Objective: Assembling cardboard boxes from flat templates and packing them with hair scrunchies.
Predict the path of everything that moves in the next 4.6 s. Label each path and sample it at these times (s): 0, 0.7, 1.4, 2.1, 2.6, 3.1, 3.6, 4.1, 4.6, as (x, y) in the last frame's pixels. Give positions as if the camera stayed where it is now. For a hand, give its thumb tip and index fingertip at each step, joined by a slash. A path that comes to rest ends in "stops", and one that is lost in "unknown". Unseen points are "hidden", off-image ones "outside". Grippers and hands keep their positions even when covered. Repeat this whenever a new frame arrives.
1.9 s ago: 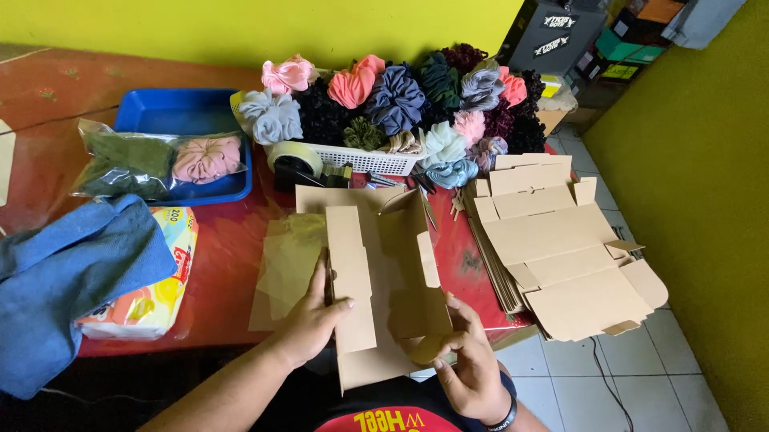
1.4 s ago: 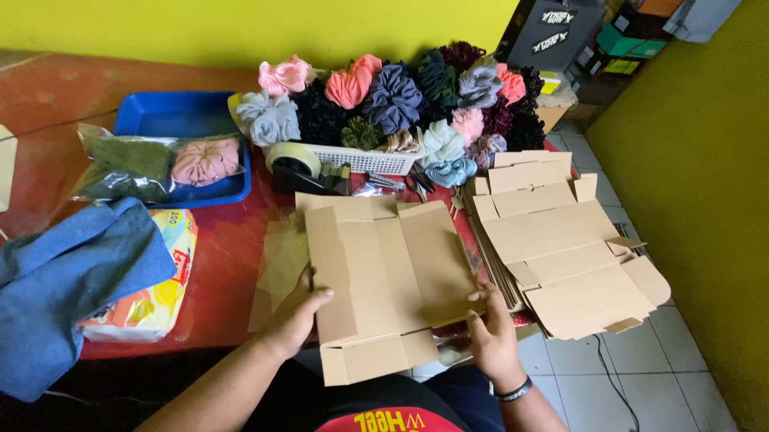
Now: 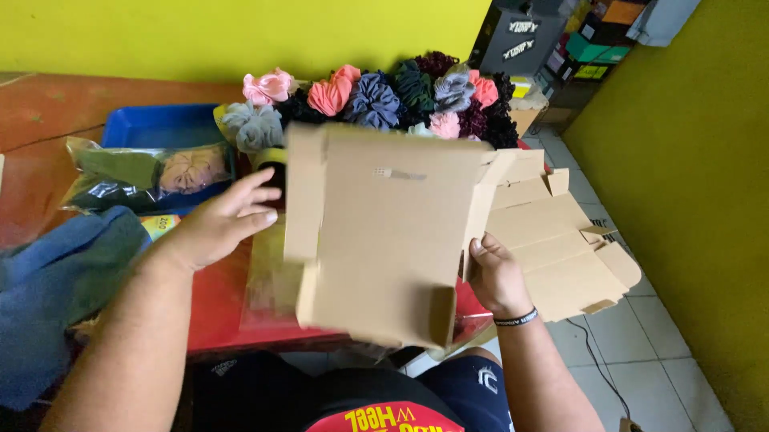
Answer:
brown cardboard mailer box: (384, 234) (361, 261) (353, 294) (348, 290) (346, 298) (348, 300) stops
left hand: (270, 219)/(271, 173) (270, 264)/(281, 263) (284, 278)/(274, 239) (299, 230)/(296, 226) (297, 232)/(292, 225) (287, 237)/(291, 220) (297, 229)/(295, 228) (299, 234)/(301, 209) (295, 236)/(297, 225)
right hand: (471, 237)/(460, 232) (431, 273)/(424, 278) (421, 266)/(420, 253) (398, 230)/(394, 222) (396, 230)/(391, 239) (399, 228)/(407, 211) (405, 227)/(409, 218) (400, 233)/(399, 216) (402, 231)/(391, 223)

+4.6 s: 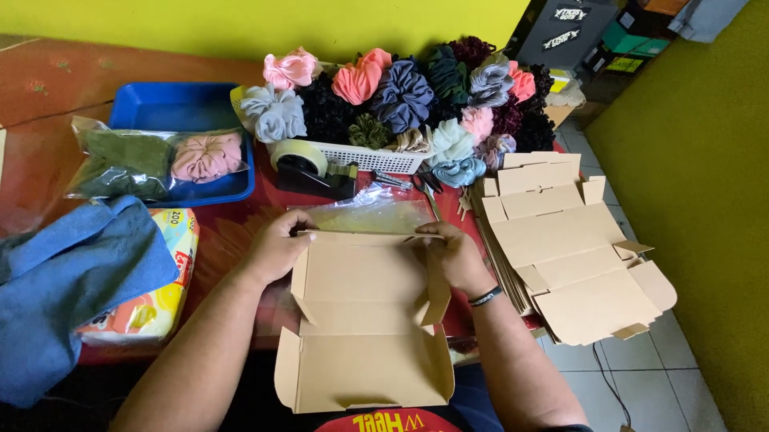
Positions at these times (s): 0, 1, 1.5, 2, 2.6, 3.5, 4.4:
brown cardboard mailer box: (365, 317) (361, 327) (370, 329) (375, 323) (378, 321) (396, 316) (394, 305)
left hand: (313, 241)/(315, 228) (320, 253)/(326, 237) (327, 251)/(335, 242) (335, 254)/(339, 257) (329, 246)/(336, 245) (328, 272)/(336, 260) (69, 142)/(41, 105)
right hand: (428, 240)/(416, 232) (411, 251)/(410, 242) (438, 269)/(415, 230) (454, 286)/(438, 254) (445, 264)/(429, 236) (368, 273)/(351, 239) (361, 268)/(346, 234)

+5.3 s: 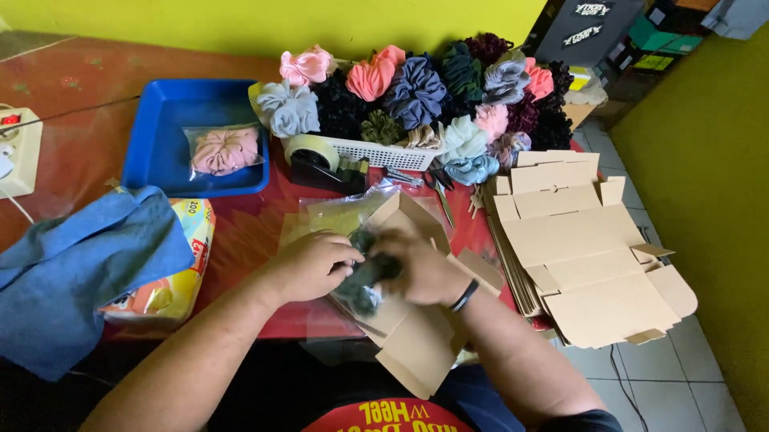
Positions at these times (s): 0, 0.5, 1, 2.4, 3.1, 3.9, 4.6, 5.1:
brown cardboard mailer box: (406, 302) (395, 293) (396, 292) (388, 309) (388, 309) (388, 285) (392, 256) (397, 243)
bagged dark green scrunchie: (363, 276) (339, 283) (348, 283) (431, 268) stops
bagged pink scrunchie: (225, 150) (235, 147) (269, 146) (366, 248) (354, 256) (374, 250) stops
left hand: (347, 266)/(358, 262) (244, 179)/(225, 140) (247, 175)/(238, 155) (368, 273)/(370, 228) (360, 299)/(358, 224) (372, 312)/(350, 252) (335, 286)/(318, 216) (337, 248)/(332, 215)
right hand: (373, 293)/(365, 254) (360, 302)/(350, 264) (368, 288)/(364, 258) (375, 270)/(372, 233) (379, 278)/(378, 237) (433, 318)/(443, 268) (461, 233)/(443, 204) (451, 272)/(476, 248)

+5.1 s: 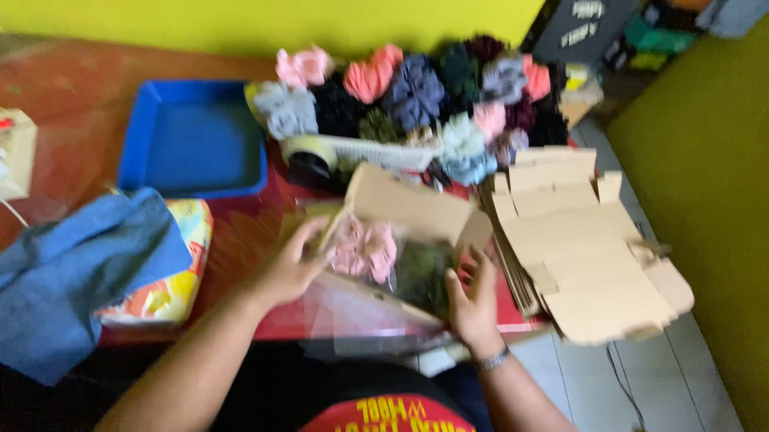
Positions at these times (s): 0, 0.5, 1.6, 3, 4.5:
brown cardboard mailer box: (394, 247) (396, 251) (396, 249) (396, 254) (397, 268)
bagged dark green scrunchie: (423, 271) (423, 271) (423, 271) (427, 290) (444, 315)
bagged pink scrunchie: (363, 248) (363, 248) (364, 282) (375, 307) (375, 307)
left hand: (334, 253)/(328, 220) (354, 263)/(360, 230) (349, 278)/(358, 254) (348, 254)/(324, 214) (342, 245)/(340, 231)
right hand: (449, 275)/(472, 250) (437, 262)/(454, 234) (371, 294)/(363, 287) (418, 273)/(425, 264) (430, 268)/(485, 229)

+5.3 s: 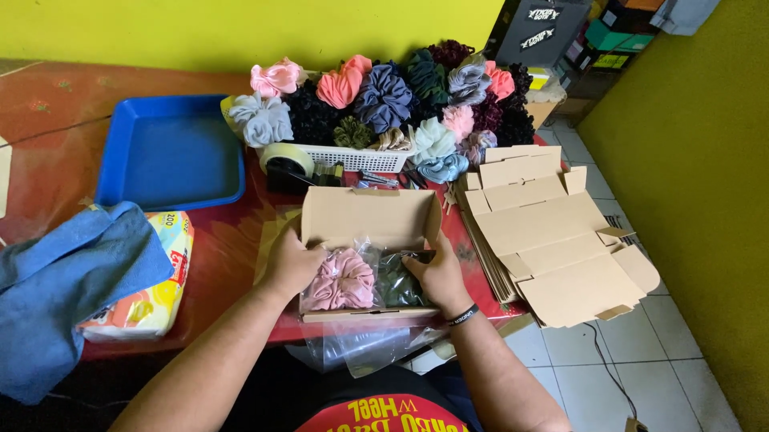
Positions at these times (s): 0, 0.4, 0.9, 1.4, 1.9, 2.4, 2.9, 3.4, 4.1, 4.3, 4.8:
brown cardboard mailer box: (370, 254) (370, 259) (368, 269) (371, 268) (367, 277) (368, 275) (369, 277) (369, 277) (365, 273) stops
left hand: (323, 247)/(316, 218) (322, 241)/(311, 229) (295, 260)/(299, 254) (304, 245)/(310, 241) (307, 277)/(310, 258) (305, 288)/(318, 267) (311, 288)/(325, 273) (343, 315)/(346, 265) (346, 306)/(348, 256) (347, 302)/(349, 257) (341, 306)/(352, 265)
right hand: (402, 261)/(422, 230) (412, 250)/(424, 241) (415, 252)/(421, 238) (441, 245)/(422, 224) (446, 253)/(419, 250) (431, 266)/(414, 248) (417, 280)/(409, 249) (389, 315)/(387, 263) (384, 305)/(377, 254) (381, 303)/(368, 252) (389, 309)/(370, 262)

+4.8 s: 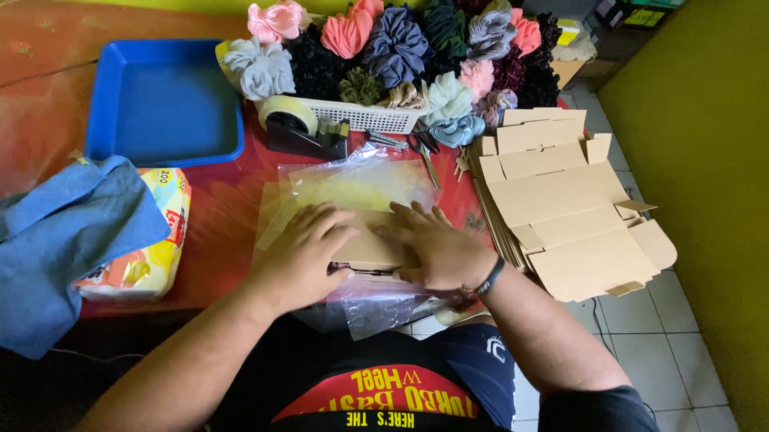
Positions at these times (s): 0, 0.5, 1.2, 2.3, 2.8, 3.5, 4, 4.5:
left hand: (346, 273)/(358, 232) (349, 289)/(350, 264) (348, 259)/(346, 256) (344, 264)/(345, 259) (346, 264)/(343, 260) (356, 272)/(360, 261) (354, 271)/(354, 252) (347, 261)/(347, 243)
right hand: (395, 278)/(376, 229) (404, 278)/(389, 256) (393, 267)/(394, 262) (399, 274)/(390, 270) (387, 273)/(391, 268) (390, 261)/(393, 260) (393, 260)/(393, 255) (391, 257)/(392, 253)

